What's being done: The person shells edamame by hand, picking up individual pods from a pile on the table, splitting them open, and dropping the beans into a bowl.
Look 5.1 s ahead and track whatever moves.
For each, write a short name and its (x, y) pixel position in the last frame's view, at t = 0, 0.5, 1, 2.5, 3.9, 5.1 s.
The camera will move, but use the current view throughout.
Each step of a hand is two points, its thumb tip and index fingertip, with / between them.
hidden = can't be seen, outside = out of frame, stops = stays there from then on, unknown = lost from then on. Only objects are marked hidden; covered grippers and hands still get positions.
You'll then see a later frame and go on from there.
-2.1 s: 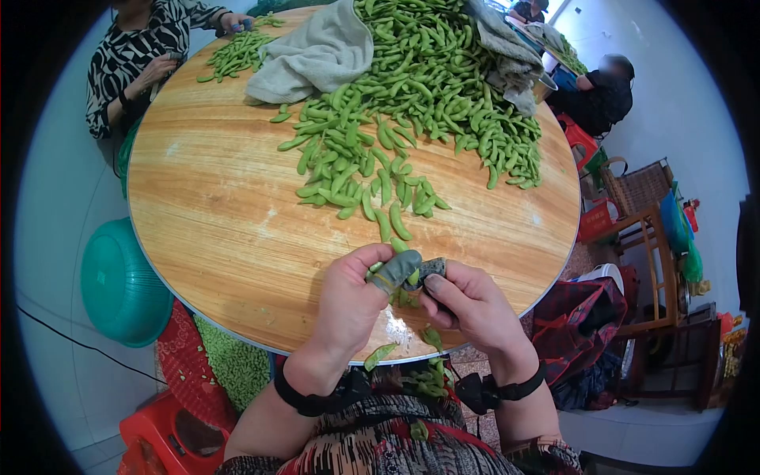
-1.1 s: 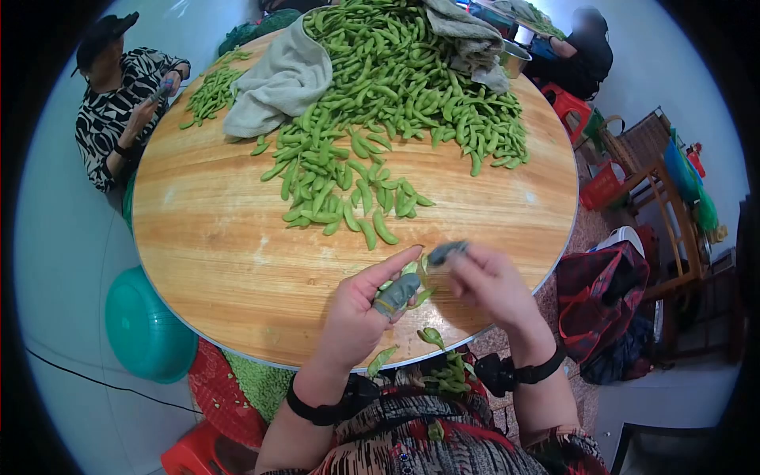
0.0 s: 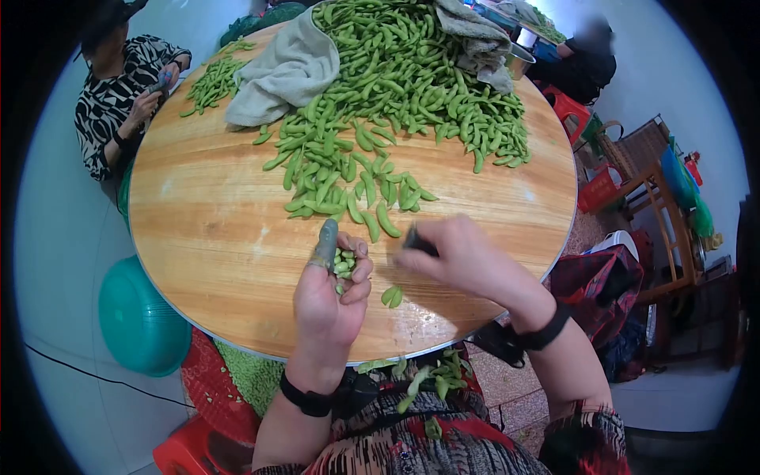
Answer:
green edamame pod: (386, 220) (392, 265) (402, 285) hidden hidden hidden
green edamame pod: (370, 226) (370, 226) (370, 226) (382, 247) (392, 317) hidden
green edamame pod: (354, 208) (354, 208) (354, 208) (354, 208) (354, 208) (377, 296)
handful of shelled beans: (344, 266) hidden hidden hidden (194, 381) hidden
left hand: (324, 234)/(344, 239) (368, 256)/(378, 243) (379, 267)/(388, 259) (363, 251)/(374, 236) (202, 369)/(189, 357) (366, 287)/(367, 272)
right hand: (402, 263)/(417, 250) (405, 263)/(406, 283) (410, 273)/(417, 297) (368, 275)/(381, 274) (393, 300)/(392, 302) (397, 293)/(393, 314)

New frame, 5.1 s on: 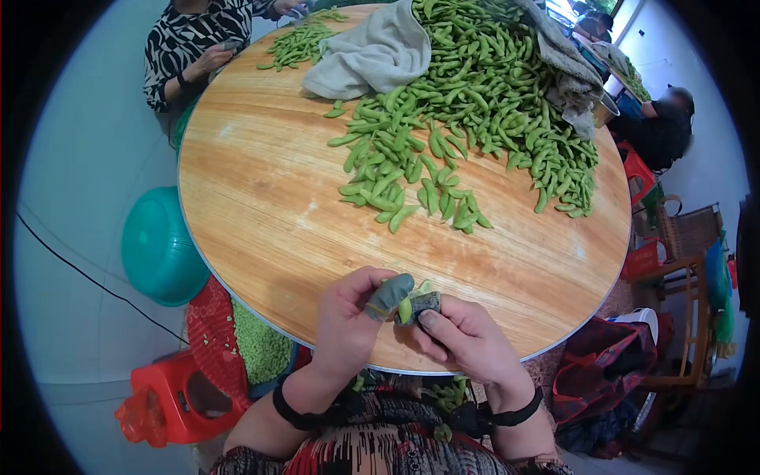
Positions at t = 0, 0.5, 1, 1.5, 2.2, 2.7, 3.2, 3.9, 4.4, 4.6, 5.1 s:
green edamame pod: (405, 309) (410, 306) (400, 311) (339, 419) hidden hidden hidden hidden hidden hidden hidden
green edamame pod: (401, 216) (401, 216) (401, 216) (416, 227) (415, 319) (416, 296) (422, 299) hidden hidden hidden hidden
green edamame pod: hidden hidden hidden hidden hidden hidden hidden (430, 260) (430, 260) (427, 250) (435, 303)
handful of shelled beans: hidden hidden hidden hidden (377, 303) (394, 305) (399, 313) (405, 323) (371, 299) (357, 288) (374, 296)
left hand: (398, 298)/(403, 283) (422, 319)/(427, 305) (379, 329)/(400, 293) (398, 354)/(422, 336) (407, 313)/(414, 296) (429, 313)/(430, 295) (405, 291)/(416, 267) (430, 329)/(430, 311) (354, 283)/(368, 264) (391, 295)/(394, 262) (417, 293)/(420, 288)
right hand: (426, 314)/(414, 332) (428, 328)/(420, 330) (417, 321)/(429, 324) (423, 241)/(446, 238) (436, 322)/(431, 348) (437, 319)/(438, 325) (442, 293)/(447, 295) (444, 331)/(457, 328) (433, 285)/(445, 267) (436, 261)/(442, 252) (454, 306)/(443, 324)

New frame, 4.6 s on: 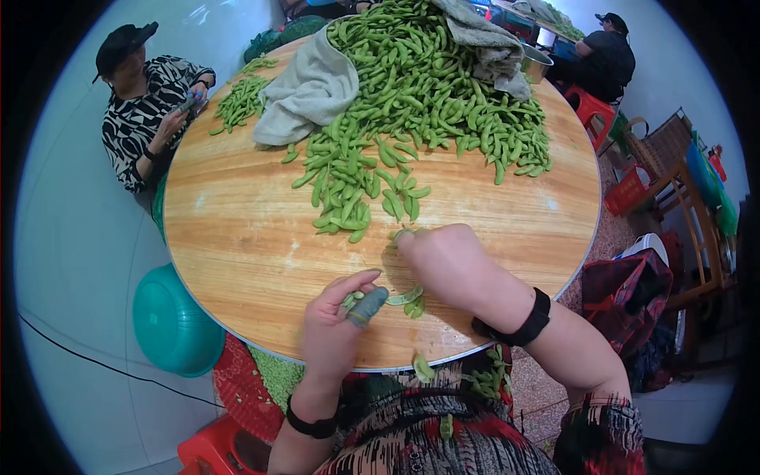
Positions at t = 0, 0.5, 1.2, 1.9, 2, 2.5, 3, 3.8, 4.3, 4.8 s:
green edamame pod: (400, 252) (414, 293) (405, 300) (415, 324) (407, 330) hidden hidden hidden hidden hidden
green edamame pod: (398, 241) (398, 241) (398, 241) (398, 241) (398, 241) (396, 242) (394, 304) (401, 294) (411, 314) hidden
handful of shelled beans: (349, 303) (365, 305) (389, 308) (371, 324) (368, 326) (357, 312) (360, 299) (379, 309) (368, 310) (357, 311)
left hand: (380, 300)/(374, 271) (400, 291)/(401, 286) (419, 313)/(420, 298) (397, 340)/(419, 324) (398, 330)/(401, 315) (358, 287)/(367, 275) (381, 290)/(376, 285) (404, 313)/(404, 287) (402, 320)/(416, 289) (352, 286)/(360, 274)
right hand: (413, 259)/(416, 249) (434, 292)/(431, 310) (425, 304)/(428, 319) (420, 311)/(423, 322) (421, 298)/(421, 312) (413, 247)/(422, 245) (413, 303)/(417, 329) (418, 302)/(421, 321) (417, 303)/(412, 306) (417, 263)/(428, 248)

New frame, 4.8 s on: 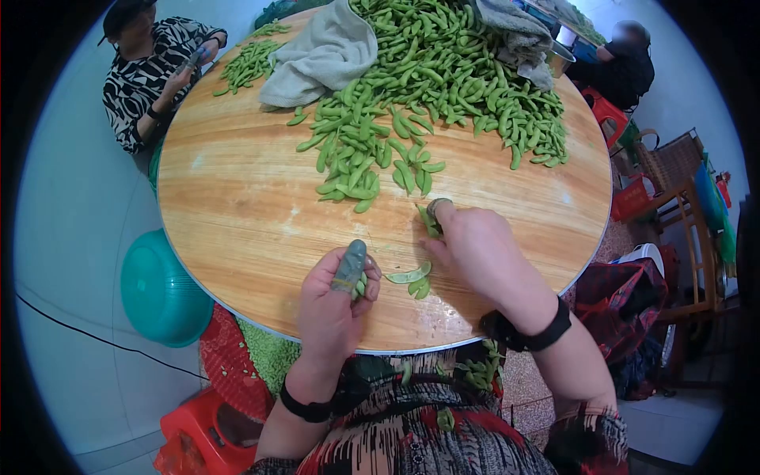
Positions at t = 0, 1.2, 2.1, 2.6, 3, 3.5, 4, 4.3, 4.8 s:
green edamame pod: (426, 221) (419, 314) hidden hidden hidden hidden hidden hidden hidden
green edamame pod: (448, 221) (448, 221) (448, 221) (452, 229) (412, 277) (404, 279) (407, 277) (417, 285) (412, 319)
handful of shelled beans: (360, 286) hidden hidden (366, 278) (383, 291) (377, 291) (396, 292) (364, 305) (311, 327)
left hand: (358, 258)/(366, 246) (408, 289)/(408, 289) (419, 298)/(434, 260) (396, 279)/(397, 256) (419, 294)/(424, 263) (408, 280)/(412, 269) (430, 290)/(425, 280) (420, 303)/(435, 278) (423, 310)/(437, 270)
right hand: (428, 240)/(441, 225) (434, 302)/(432, 323) (444, 270)/(452, 279) (460, 252)/(478, 236) (438, 282)/(432, 283) (436, 289)/(429, 310) (433, 295)/(430, 302) (451, 296)/(444, 308) (446, 285)/(444, 286)

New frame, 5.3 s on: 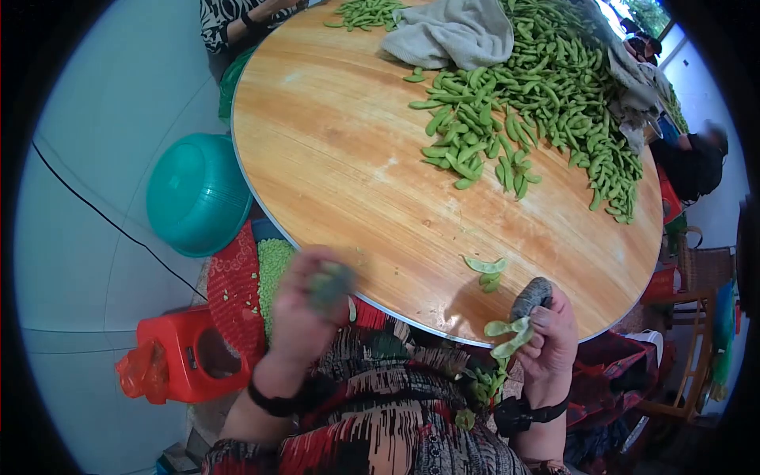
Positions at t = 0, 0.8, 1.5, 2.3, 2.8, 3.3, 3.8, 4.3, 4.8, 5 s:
bunch of green edamame pods: (463, 162) (467, 164) (526, 211) stops
green edamame pod: hidden hidden (504, 257) (512, 295) (516, 304) (521, 249) (491, 312) (473, 322) hidden hidden
green edamame pod: hidden hidden hidden (526, 271) (526, 271) (526, 271) (508, 266) (487, 279) (501, 301) (497, 275)
left hand: (340, 277)/(332, 260) (360, 233)/(353, 199) (479, 321)/(506, 313) (510, 274)/(510, 276) (517, 296)/(520, 290) (505, 243)/(514, 219) (489, 307)/(502, 275) (499, 284)/(495, 283) (500, 302)/(507, 302) (512, 303)/(518, 282)
right hand: (535, 310)/(525, 304) (459, 148)/(470, 135) (517, 271)/(535, 273) (529, 299)/(523, 320) (526, 308)/(522, 328) (547, 258)/(535, 266) (518, 292)/(523, 290) (514, 312)/(503, 332) (514, 315)/(504, 328) (515, 301)/(515, 308)

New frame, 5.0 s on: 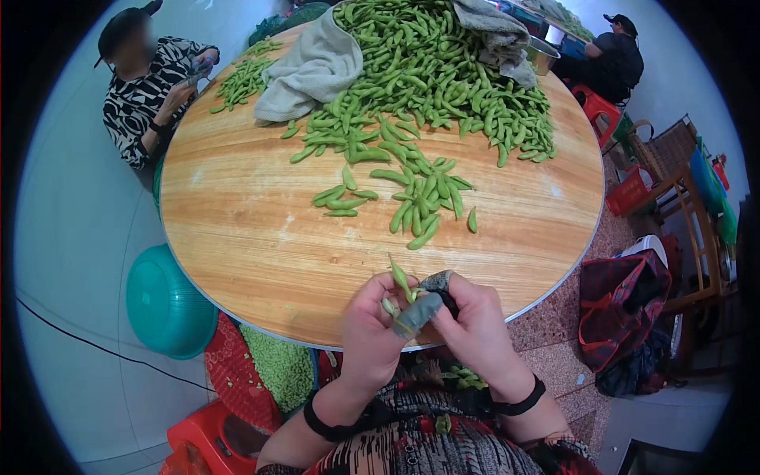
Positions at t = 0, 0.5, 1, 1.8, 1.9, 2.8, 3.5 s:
green edamame pod: (401, 281) (408, 302) (390, 280) (400, 301) (404, 288) (407, 299) (387, 267)
left hand: (419, 302)/(418, 280) (398, 313)/(406, 297) (405, 287)/(411, 270) (404, 319)/(405, 303) (414, 313)/(412, 291) (410, 323)/(384, 223) (402, 271)/(400, 252)
right hand: (425, 298)/(433, 304) (428, 315)/(435, 304) (425, 292)/(419, 288) (427, 308)/(418, 328) (429, 307)/(419, 322) (409, 311)/(405, 290) (428, 281)/(433, 302)

